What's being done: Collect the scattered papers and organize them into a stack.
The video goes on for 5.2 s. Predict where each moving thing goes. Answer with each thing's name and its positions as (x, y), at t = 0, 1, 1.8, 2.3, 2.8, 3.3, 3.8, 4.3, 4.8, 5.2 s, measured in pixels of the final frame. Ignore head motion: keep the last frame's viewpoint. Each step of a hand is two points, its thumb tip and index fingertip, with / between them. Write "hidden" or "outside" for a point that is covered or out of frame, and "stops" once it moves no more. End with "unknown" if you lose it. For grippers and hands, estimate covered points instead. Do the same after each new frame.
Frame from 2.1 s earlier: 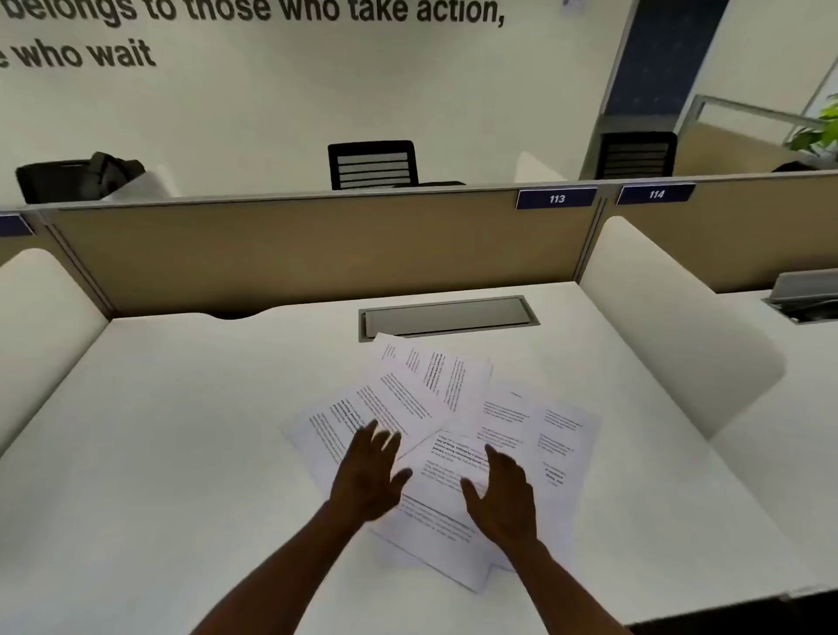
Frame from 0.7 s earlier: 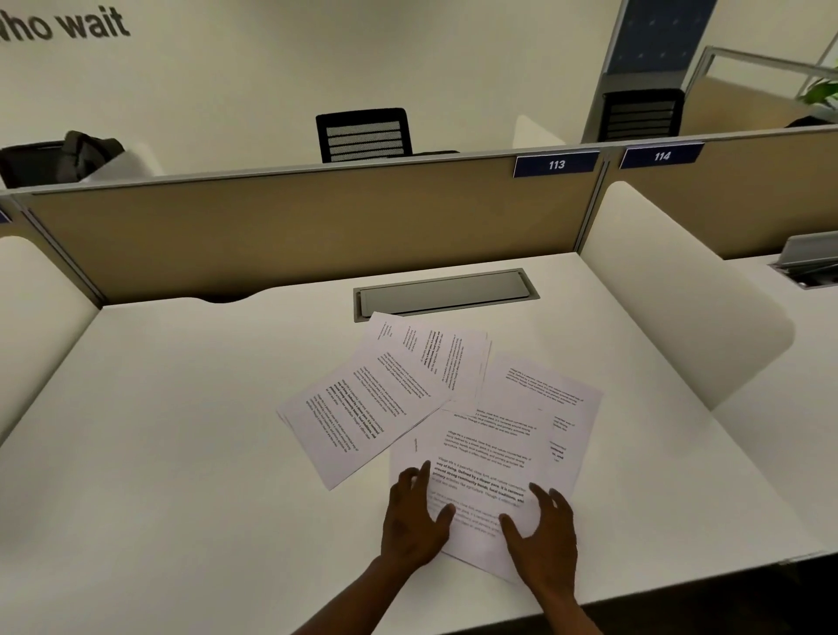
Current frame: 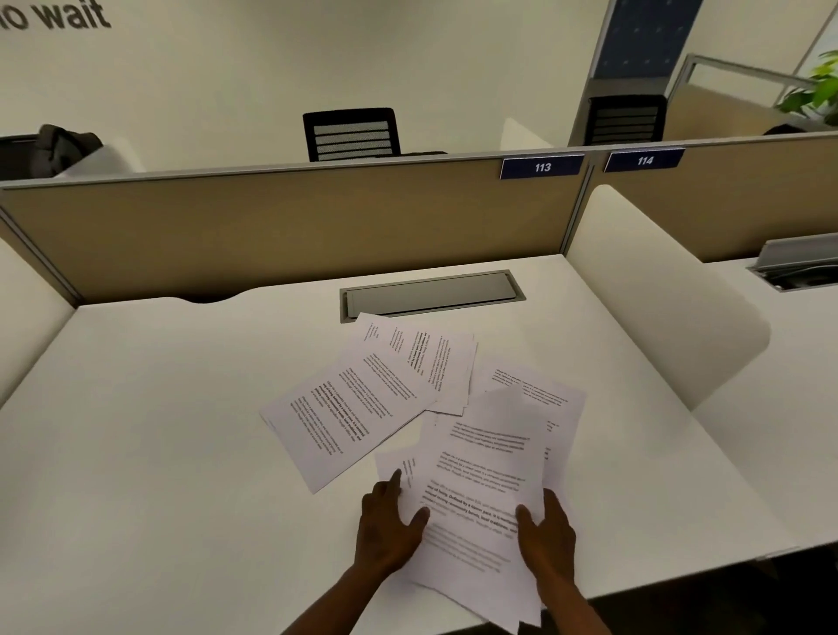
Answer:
stack of printed papers: (477, 498) (511, 540) (526, 530) (518, 535) (484, 515) (453, 517) (389, 497) (382, 484) stops
printed paper sheets: (347, 408) (347, 408) (347, 408) (351, 405) (352, 465) (362, 472) hidden hidden hidden hidden
printed paper sheets: (540, 408) (540, 408) (540, 408) (540, 408) (540, 408) (540, 408) (540, 408) (540, 408) (540, 408) (504, 445)
left hand: (426, 505)/(395, 467) (439, 481)/(417, 445) (470, 511)/(466, 488) (394, 457)/(374, 425) (375, 516)/(376, 515) (338, 491)/(309, 452) (336, 493)/(298, 474) (333, 510)/(302, 463) (336, 518)/(308, 470) (337, 504)/(310, 467)
right hand: (523, 508)/(539, 487) (532, 582)/(555, 564) (538, 570)/(574, 569) (533, 562)/(554, 545) (516, 558)/(527, 530) (490, 547)/(503, 521) (419, 514)/(447, 459) (422, 487)/(442, 448) (426, 479)/(446, 448) (464, 524)/(478, 487)

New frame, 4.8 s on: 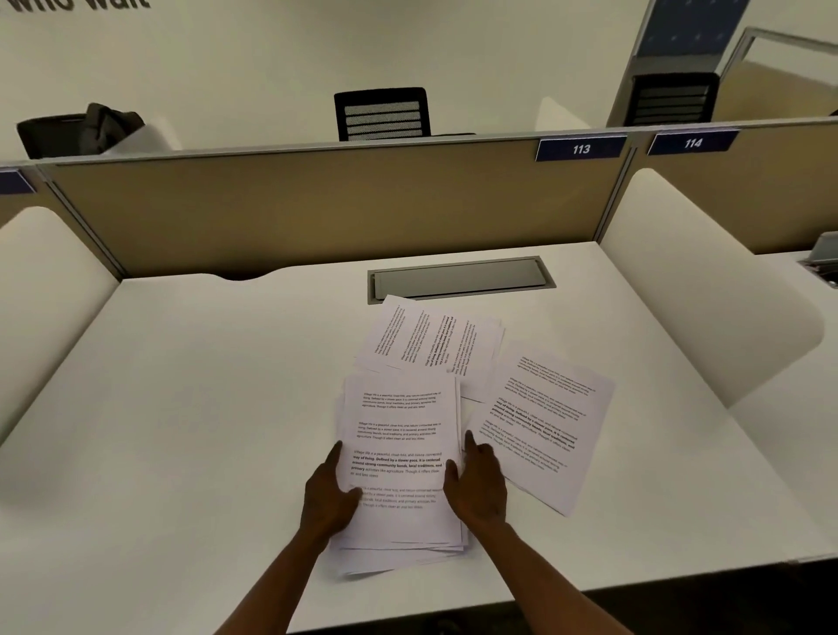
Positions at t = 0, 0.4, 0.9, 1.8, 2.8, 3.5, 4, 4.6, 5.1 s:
stack of printed papers: (401, 461) (400, 462) (398, 462) (398, 462) (417, 456) (390, 455) (392, 452) (395, 454) (390, 446)
printed paper sheets: (540, 422) (540, 426) (570, 440) (582, 439) (428, 431) hidden hidden hidden hidden
printed paper sheets: (431, 340) (431, 340) (431, 340) (431, 340) (431, 340) (431, 340) (431, 341) (544, 397) (515, 406)
left hand: (362, 491)/(335, 444) (362, 478)/(337, 441) (464, 472)/(456, 440) (525, 459)/(515, 443) (360, 461)/(352, 465) (353, 478)/(319, 466) (358, 495)/(324, 464) (362, 492)/(328, 469) (417, 454)/(402, 432)
right hand: (450, 460)/(471, 431) (486, 506)/(500, 471) (525, 507)/(534, 489) (564, 491)/(586, 481) (480, 461)/(483, 441) (436, 459)/(452, 437) (467, 402)/(467, 372) (489, 435)/(511, 417) (484, 429)/(486, 419)

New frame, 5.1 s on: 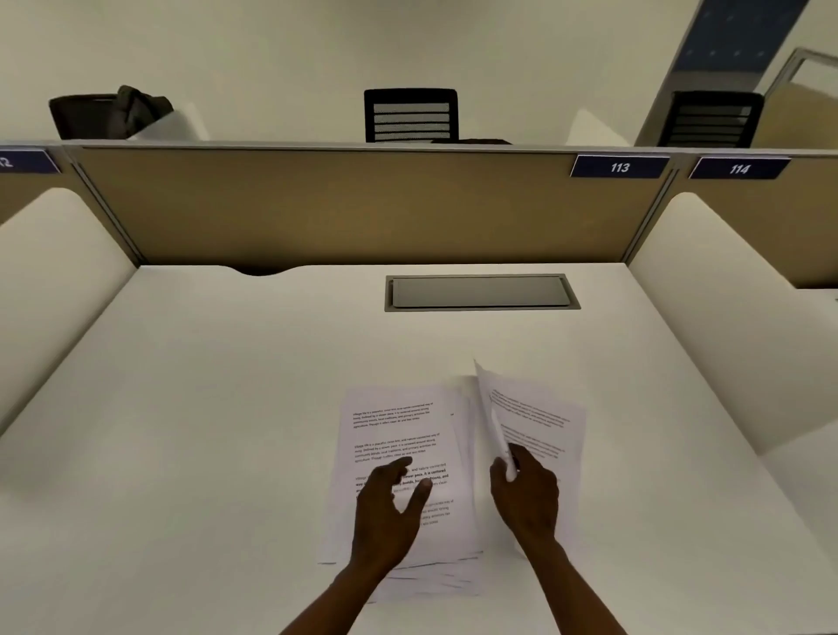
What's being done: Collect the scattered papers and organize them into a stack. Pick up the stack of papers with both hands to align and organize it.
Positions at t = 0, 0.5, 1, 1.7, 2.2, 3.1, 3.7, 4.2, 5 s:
stack of printed papers: (401, 477) (401, 477) (410, 477) (381, 481) (379, 488) (379, 493) (354, 434) (333, 418) (341, 426)
printed paper sheets: (534, 439) (437, 464) hidden hidden hidden hidden hidden hidden hidden
left hand: (429, 483)/(414, 457) (404, 478)/(405, 450) (371, 465)/(373, 452) (363, 476)/(324, 457) (360, 481)/(335, 471) (359, 479)/(335, 452) (325, 437)/(325, 412) (313, 411)/(305, 388) (327, 420)/(319, 396)
right hand: (501, 461)/(503, 449) (415, 504)/(431, 471) (461, 477)/(462, 457) (429, 462)/(472, 451) (418, 471)/(454, 452) (435, 475)/(449, 450) (422, 432)/(428, 397) (406, 407)/(414, 382) (402, 421)/(405, 406)

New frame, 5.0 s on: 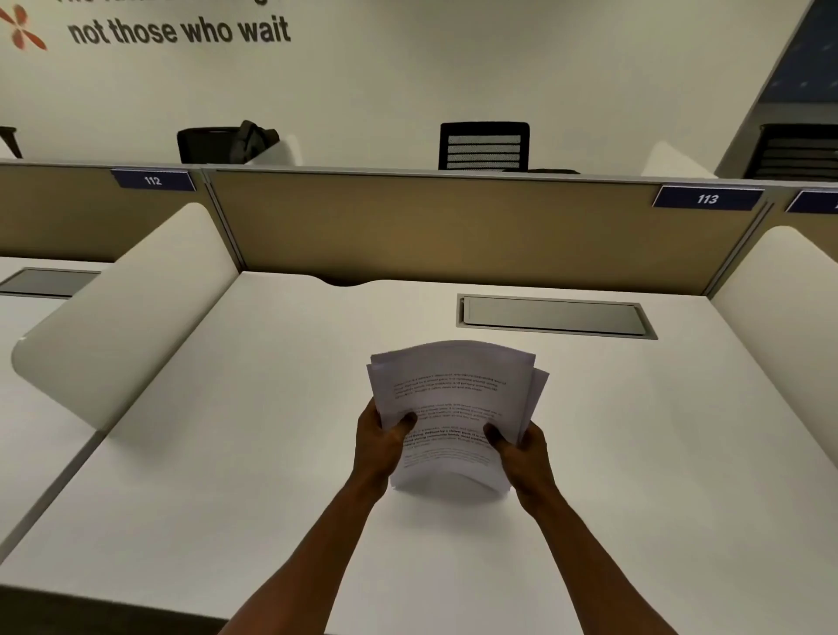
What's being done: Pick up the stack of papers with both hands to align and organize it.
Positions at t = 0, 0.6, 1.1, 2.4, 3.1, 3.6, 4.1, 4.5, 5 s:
stack of printed papers: (452, 414) (445, 415) (450, 414) (448, 413) (437, 409) (443, 432) (439, 437) (439, 437) (450, 428)
left hand: (418, 416)/(409, 393) (415, 423)/(405, 401) (417, 419)/(407, 396) (418, 426)/(395, 393) (404, 366)/(402, 371) (381, 410)/(381, 411) (382, 435)/(379, 426) (380, 440)/(380, 435) (387, 411)/(325, 367)
right hand: (484, 426)/(488, 411) (468, 427)/(480, 404) (475, 422)/(486, 407) (481, 428)/(486, 420) (490, 423)/(485, 406) (504, 439)/(504, 419) (492, 447)/(494, 431) (491, 447)/(497, 435) (500, 416)/(498, 414)

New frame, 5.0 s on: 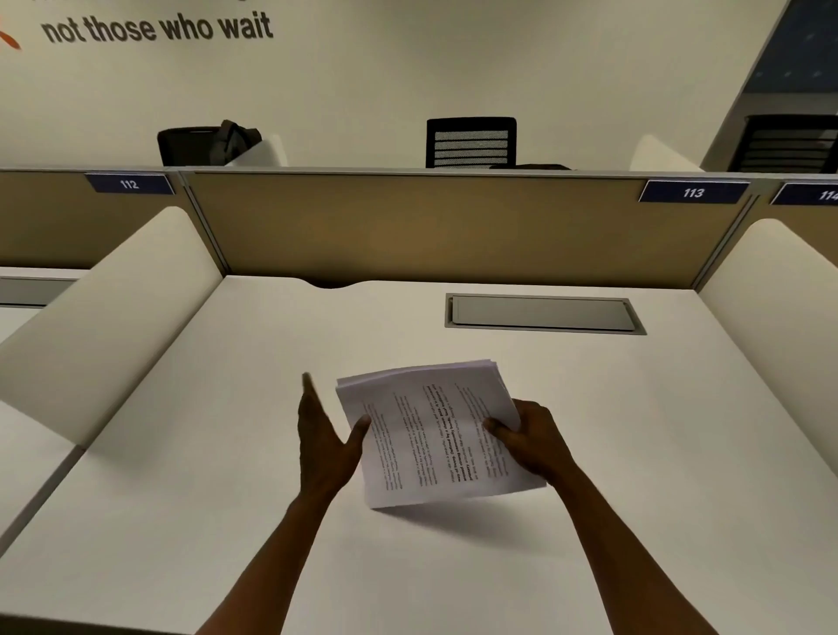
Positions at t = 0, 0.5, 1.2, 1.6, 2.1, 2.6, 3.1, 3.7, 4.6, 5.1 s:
stack of printed papers: (437, 435) (426, 429) (423, 428) (429, 435) (429, 433) (416, 420) (412, 423) (413, 433) (417, 439) (417, 442)
left hand: (372, 418)/(307, 375) (409, 390)/(411, 393) (384, 415)/(389, 408) (391, 430)/(395, 423) (393, 429)/(393, 421) (396, 374)/(393, 331) (354, 381)/(354, 393) (343, 422)/(349, 423) (348, 442)/(349, 433) (349, 446)/(350, 438)
right hand: (488, 421)/(485, 418) (460, 399)/(456, 390) (456, 434)/(457, 420) (457, 451)/(460, 432) (456, 449)/(461, 433) (456, 425)/(447, 413) (505, 410)/(522, 368) (471, 431)/(472, 421) (474, 450)/(477, 434) (475, 457)/(477, 441)

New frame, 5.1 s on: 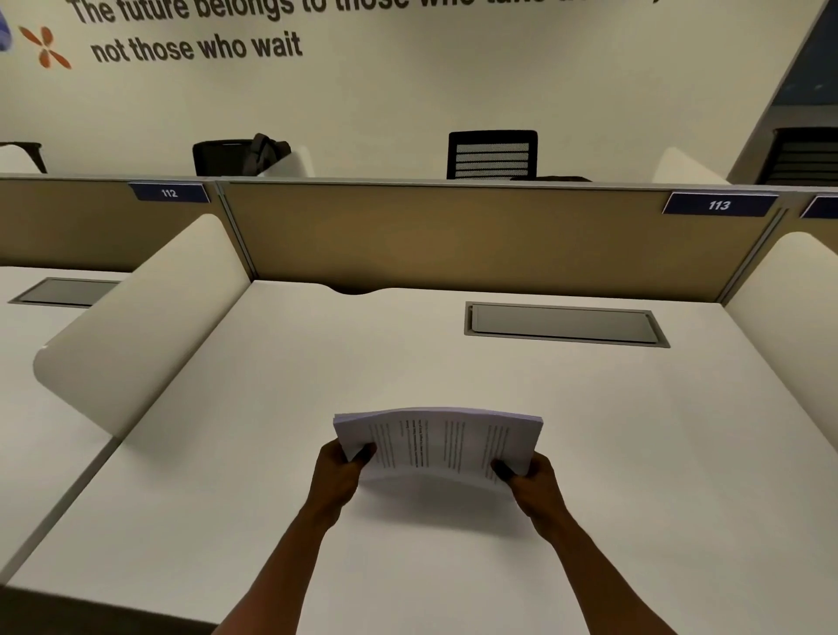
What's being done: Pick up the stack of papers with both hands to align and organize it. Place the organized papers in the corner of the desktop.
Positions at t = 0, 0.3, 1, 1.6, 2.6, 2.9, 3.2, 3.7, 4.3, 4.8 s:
stack of printed papers: (437, 445) (431, 447) (438, 452) (429, 446) (398, 420) (386, 405) (357, 376) (309, 344) (255, 315) (246, 317)
left hand: (371, 446)/(372, 439) (367, 446)/(368, 437) (372, 453)/(370, 435) (413, 381)/(419, 350) (358, 384)/(353, 371) (339, 388)/(334, 371) (308, 367)/(310, 342) (272, 328)/(272, 305) (220, 304)/(223, 287) (221, 302)/(219, 298)
right hand: (494, 462)/(497, 447) (493, 447)/(495, 428) (498, 439)/(491, 417) (474, 405)/(461, 381) (446, 402)/(442, 388) (430, 390)/(425, 375) (398, 359)/(401, 352) (348, 334)/(354, 321) (287, 311)/(296, 306) (273, 310)/(279, 306)

